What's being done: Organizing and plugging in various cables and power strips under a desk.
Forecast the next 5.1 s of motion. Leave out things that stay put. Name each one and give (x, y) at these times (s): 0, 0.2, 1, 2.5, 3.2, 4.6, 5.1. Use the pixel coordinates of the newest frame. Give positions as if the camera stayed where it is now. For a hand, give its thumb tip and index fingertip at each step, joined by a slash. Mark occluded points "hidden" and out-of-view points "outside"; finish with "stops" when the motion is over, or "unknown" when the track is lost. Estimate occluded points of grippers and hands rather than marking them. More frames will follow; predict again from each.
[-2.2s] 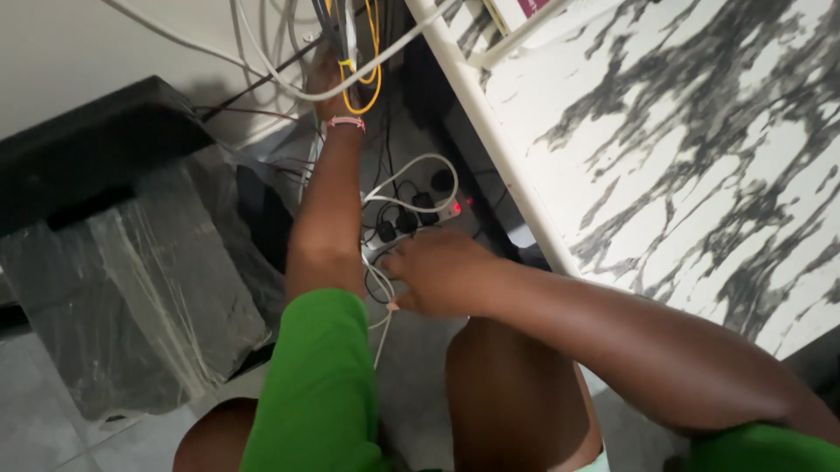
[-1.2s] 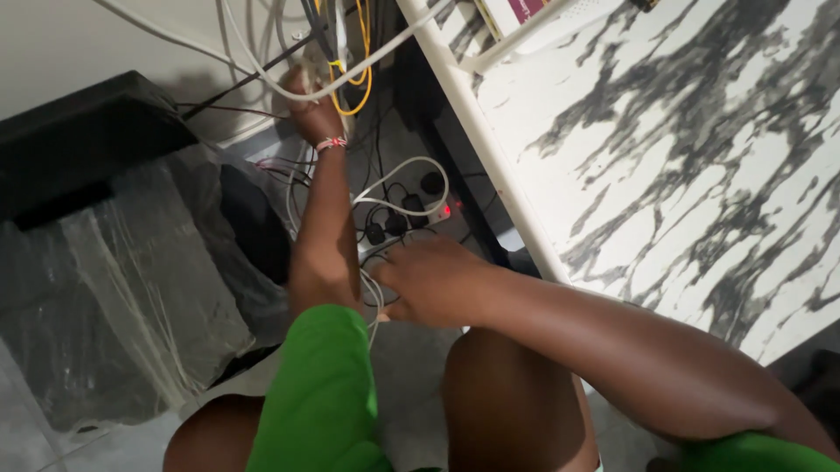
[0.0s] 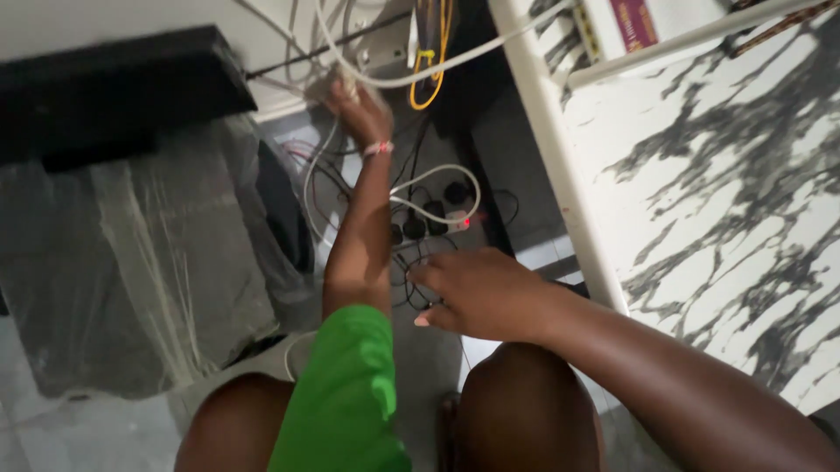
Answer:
beige cleaning cloth: (346, 87) (347, 88) (348, 95) hidden hidden outside outside
left hand: (360, 87)/(341, 81) (393, 73)/(366, 69) (369, 108)/(363, 99) (374, 68)/(370, 58) (376, 67)/(365, 52) outside outside
right hand: (425, 325)/(419, 281) (427, 323)/(420, 278) (440, 327)/(432, 284) (437, 346)/(425, 299) (435, 331)/(425, 284) (443, 341)/(428, 290) (440, 340)/(425, 286)

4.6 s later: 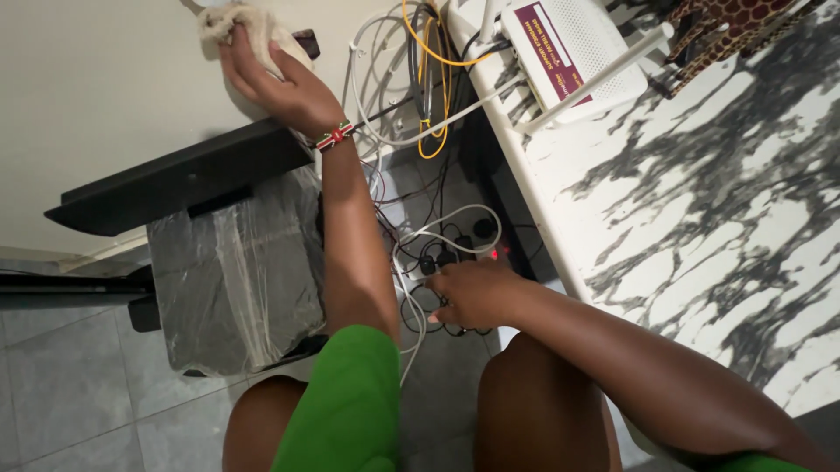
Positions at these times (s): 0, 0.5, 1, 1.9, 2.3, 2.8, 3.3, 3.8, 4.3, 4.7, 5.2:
beige cleaning cloth: (255, 39) (275, 46) (307, 83) (354, 148) (371, 149) (376, 150) (384, 151) (375, 226) (386, 239) (385, 234) (354, 177)
left hand: (267, 48)/(233, 29) (304, 71)/(277, 44) (331, 94)/(309, 76) (357, 167)/(356, 150) (370, 154)/(360, 136) (382, 154)/(379, 148) (385, 160)/(380, 146) (369, 237)/(365, 224) (376, 236)/(374, 236) (374, 204)/(369, 211) (332, 179)/(336, 164)
right hand: (434, 321)/(428, 286) (431, 319)/(425, 282) (429, 317)/(425, 282) (426, 315)/(424, 281) (426, 313)/(423, 280) (433, 305)/(431, 276) (431, 302)/(429, 271) stops

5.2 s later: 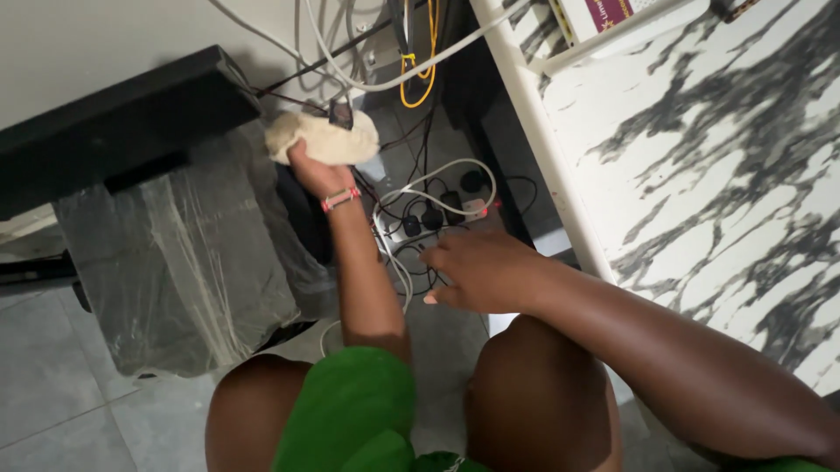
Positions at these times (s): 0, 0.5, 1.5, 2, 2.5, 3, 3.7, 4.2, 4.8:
beige cleaning cloth: (325, 136) (334, 130) (381, 207) (376, 211) (395, 239) (358, 218) (381, 222) (349, 209) (358, 198)
thin red and black wire: (304, 102) (290, 116) (293, 259) (265, 229) (317, 226) (264, 203) (302, 180) (272, 178) (309, 149)
left hand: (299, 141)/(302, 121) (316, 122)/(307, 104) (351, 175)/(360, 160) (347, 175)/(348, 156) (383, 208)/(386, 196) (331, 190)/(336, 177) (368, 194)/(363, 178) (325, 183)/(319, 164) (346, 177)/(331, 157)
right hand: (432, 302)/(427, 261) (437, 293)/(433, 252) (352, 146)/(362, 128) (319, 153)/(331, 152) (305, 118)/(314, 120) (302, 109)/(299, 137) (300, 126)/(301, 125) (302, 141)/(290, 126) (316, 146)/(321, 139)

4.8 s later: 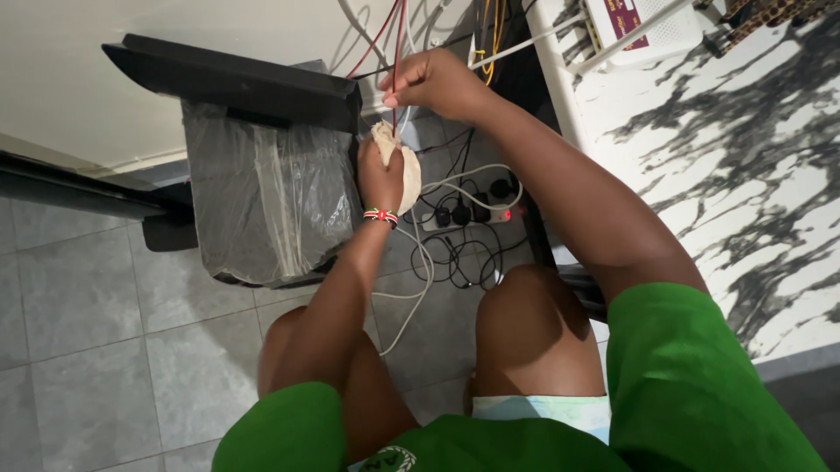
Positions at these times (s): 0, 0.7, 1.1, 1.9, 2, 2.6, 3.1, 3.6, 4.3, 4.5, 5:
beige cleaning cloth: (403, 168) (420, 192) (404, 201) (355, 191) (355, 190) (354, 193) (352, 191) (354, 190) (349, 185) (355, 183) (357, 182)
thin red and black wire: (394, 92) (403, 91) (406, 90) (395, 146) stops
long flat black speaker: (239, 84) (239, 84) (239, 84) (239, 84) (239, 84) (240, 68) (236, 65) (228, 70) stops
left hand: (397, 148)/(390, 131) (403, 162)/(372, 153) (391, 171)/(376, 159) (337, 167)/(336, 146) (336, 166)/(336, 145) (335, 169)/(332, 148) (335, 166)/(336, 149) (333, 170)/(332, 147) (328, 162)/(327, 139) (334, 162)/(331, 137) (338, 160)/(337, 137)
right hand: (391, 104)/(394, 101) (401, 93)/(404, 88) (403, 97)/(406, 91) (361, 126)/(380, 61) (352, 128)/(370, 54) (348, 77)/(354, 14) (344, 67)/(350, 3) (446, 166)/(450, 158) (460, 204)/(466, 195) (465, 210)/(472, 208) (461, 220)/(461, 224)

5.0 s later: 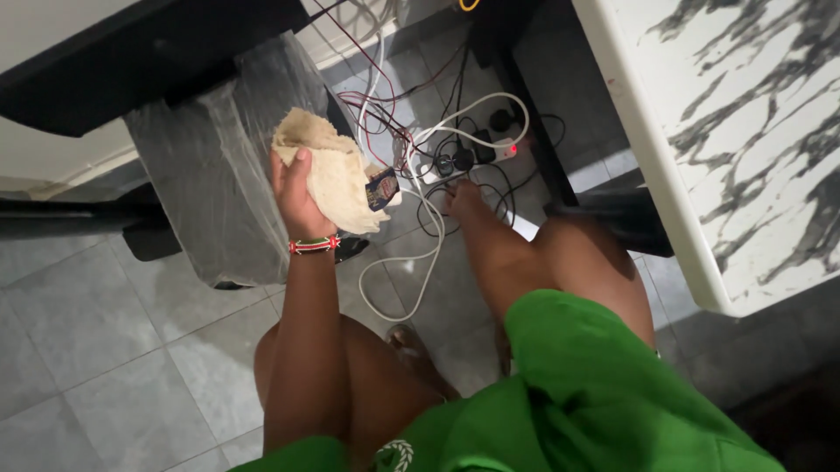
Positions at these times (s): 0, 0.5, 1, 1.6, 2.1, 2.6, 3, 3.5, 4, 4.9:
beige cleaning cloth: (333, 173) (334, 175) (331, 176) (329, 180) (329, 183) (328, 192) (322, 213) (309, 218) (248, 228) (232, 217)
white power strip with black plugs: (469, 157) (469, 157) (465, 158) (463, 156) (462, 156) (456, 165) (457, 181) (471, 194) (480, 185) (509, 155)
left hand: (303, 153)/(294, 123) (299, 157)/(296, 127) (298, 161)/(294, 130) (295, 166)/(293, 138) (295, 168)/(291, 139) (292, 174)/(288, 143) (291, 184)/(284, 149) (268, 189)/(263, 158) (193, 193)/(186, 185) (338, 179)/(304, 158)
right hand: (458, 175)/(459, 179) (485, 148)/(479, 155) (483, 140)/(478, 147) (481, 140)/(476, 148) (479, 136)/(475, 140) (472, 141)/(468, 152) (468, 141)/(473, 137) (479, 138)/(487, 137) (482, 132)/(487, 132) (498, 112)/(498, 117)

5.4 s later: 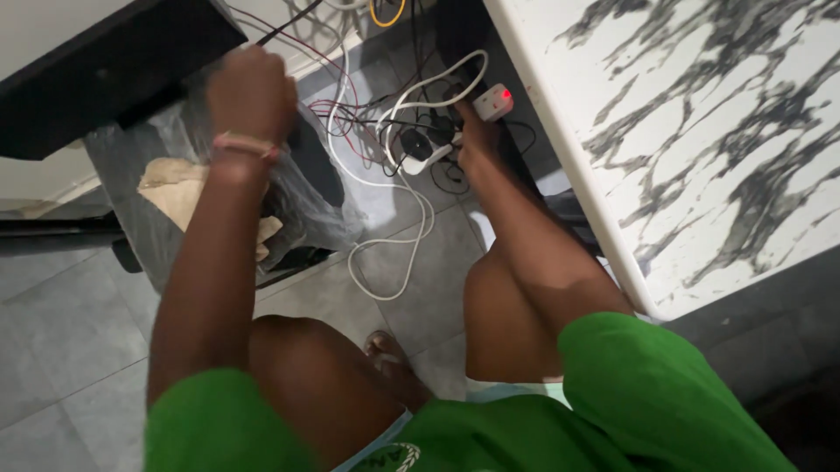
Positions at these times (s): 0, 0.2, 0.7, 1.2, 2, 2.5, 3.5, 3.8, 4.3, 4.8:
white power strip with black plugs: (457, 130) (460, 130) (475, 129) (485, 123) (479, 105) (464, 107) (463, 113) stops
left hand: (281, 76)/(269, 76) (278, 49)/(276, 53) (288, 67)/(280, 73) (295, 64)/(281, 60) (286, 69)/(277, 68) (339, 220)/(320, 186) (288, 249)/(264, 206) (289, 242)/(273, 198) (383, 136)/(380, 130) (390, 124)/(391, 107)
right hand: (459, 99)/(466, 104) (464, 94)/(470, 99) (482, 96)/(486, 101) (493, 92)/(498, 98) (501, 72)/(505, 76) (486, 70)/(485, 75) (472, 79)/(471, 81) (469, 83)/(467, 85) (463, 91)/(471, 92) (461, 97)/(463, 88)

